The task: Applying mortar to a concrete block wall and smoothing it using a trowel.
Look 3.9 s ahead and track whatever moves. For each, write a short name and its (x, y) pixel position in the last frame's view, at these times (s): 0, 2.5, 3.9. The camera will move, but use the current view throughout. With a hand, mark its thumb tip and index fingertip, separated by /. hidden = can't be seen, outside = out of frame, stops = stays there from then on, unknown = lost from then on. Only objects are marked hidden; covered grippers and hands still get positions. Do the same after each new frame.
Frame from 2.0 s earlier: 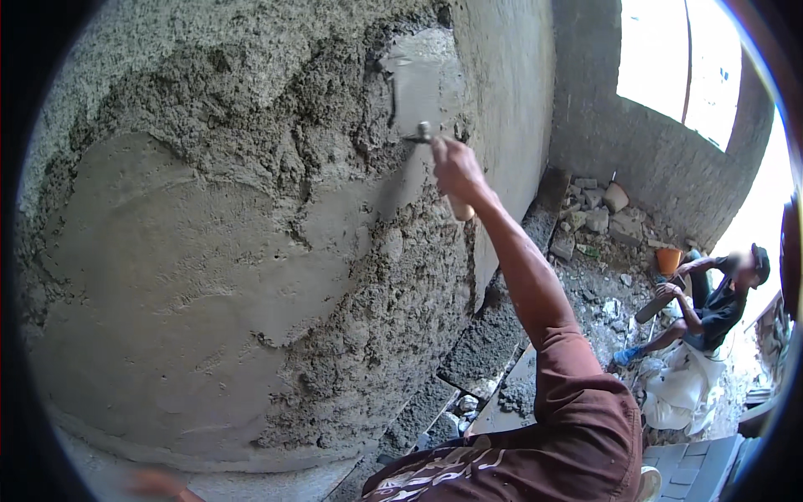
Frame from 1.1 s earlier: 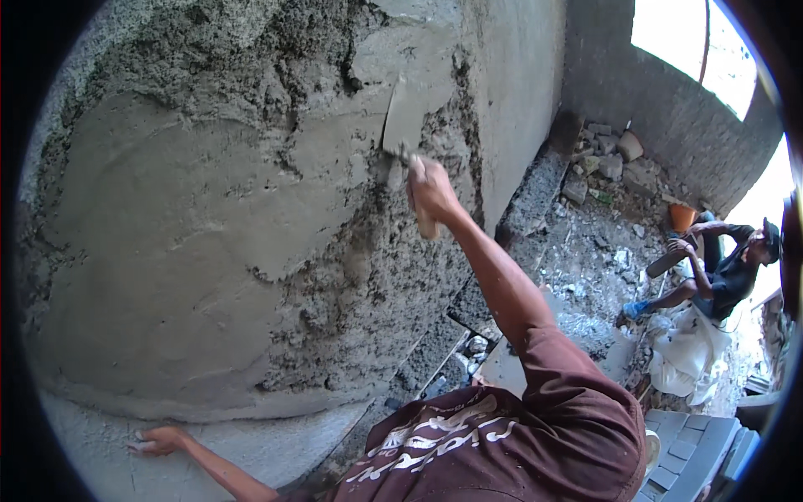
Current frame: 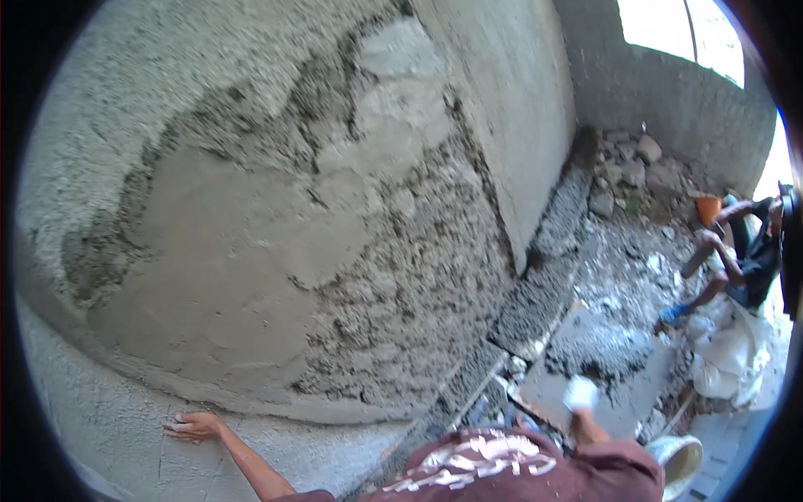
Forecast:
steel trowel with wooden handle: (581, 399) (605, 473) hidden
left hand: (179, 404)/(167, 412) (426, 423)/(430, 425) (473, 414)/(474, 413)
right hand: (581, 398)/(580, 399) (589, 481)/(593, 485) (563, 468)/(567, 471)

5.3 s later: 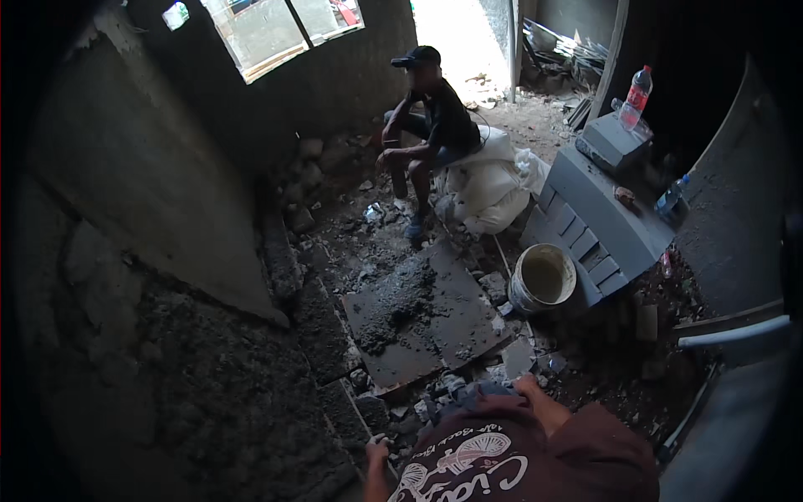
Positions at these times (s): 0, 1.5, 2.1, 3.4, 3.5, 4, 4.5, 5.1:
steel trowel with wooden handle: (519, 364) (518, 399) (489, 368) (366, 340) (375, 336) (408, 331) (429, 355) (420, 338)
left hand: (386, 436)/(384, 432) (402, 468)/(404, 467) (406, 490)/(408, 491) (438, 481)/(426, 492) (436, 485)/(425, 496) (436, 478)/(426, 490) (436, 489)/(426, 501) (439, 452)/(432, 460)
right hand: (507, 387)/(517, 381) (510, 415)/(525, 411) (489, 386)/(499, 385) (374, 346)/(379, 348) (378, 337)/(382, 345) (414, 340)/(420, 339) (433, 364)/(438, 361) (423, 344)/(426, 345)

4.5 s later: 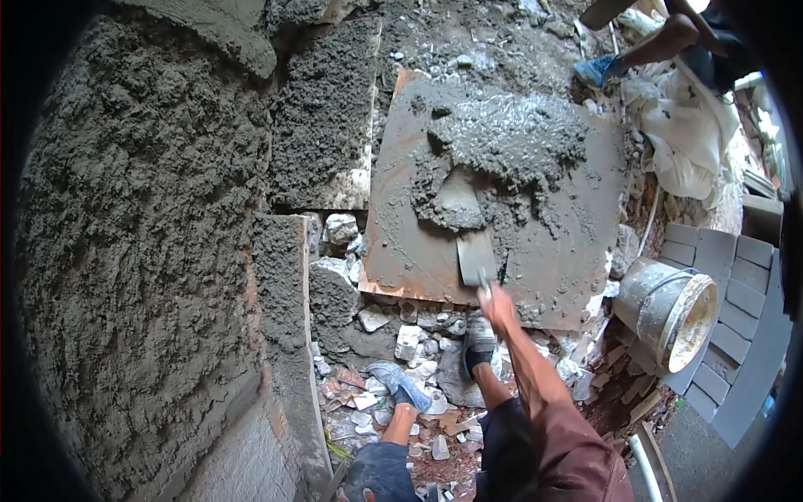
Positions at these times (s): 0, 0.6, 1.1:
steel trowel with wooden handle: (478, 266) (511, 259) (591, 292)
left hand: (363, 489)/(342, 496) (401, 460)/(382, 459) (304, 495)/(299, 475)
right hand: (475, 289)/(483, 286) (509, 275)/(514, 281) (593, 315)/(575, 312)

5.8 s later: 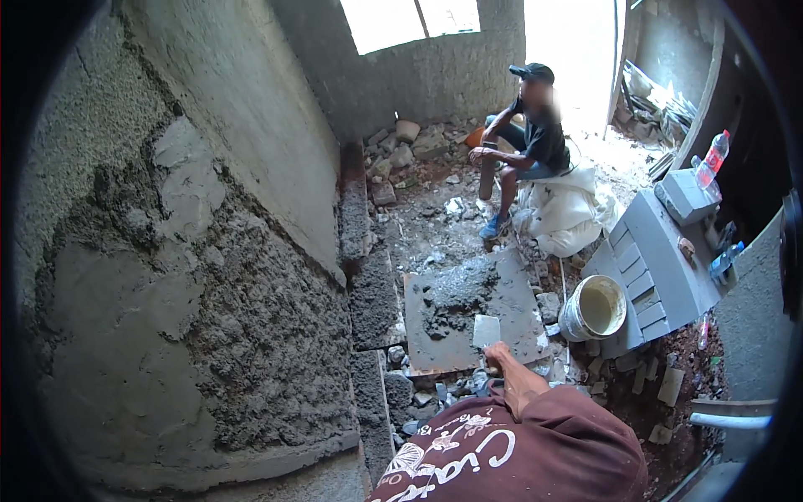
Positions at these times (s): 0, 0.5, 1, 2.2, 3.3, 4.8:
steel trowel with wooden handle: (487, 335) (498, 324) (433, 299) (139, 250) (149, 232) (348, 322)
right hand: (483, 348)/(487, 348) (497, 340)/(500, 341) (436, 310)/(437, 317) (162, 275)/(165, 268) (164, 259)/(167, 260) (365, 342)/(370, 334)

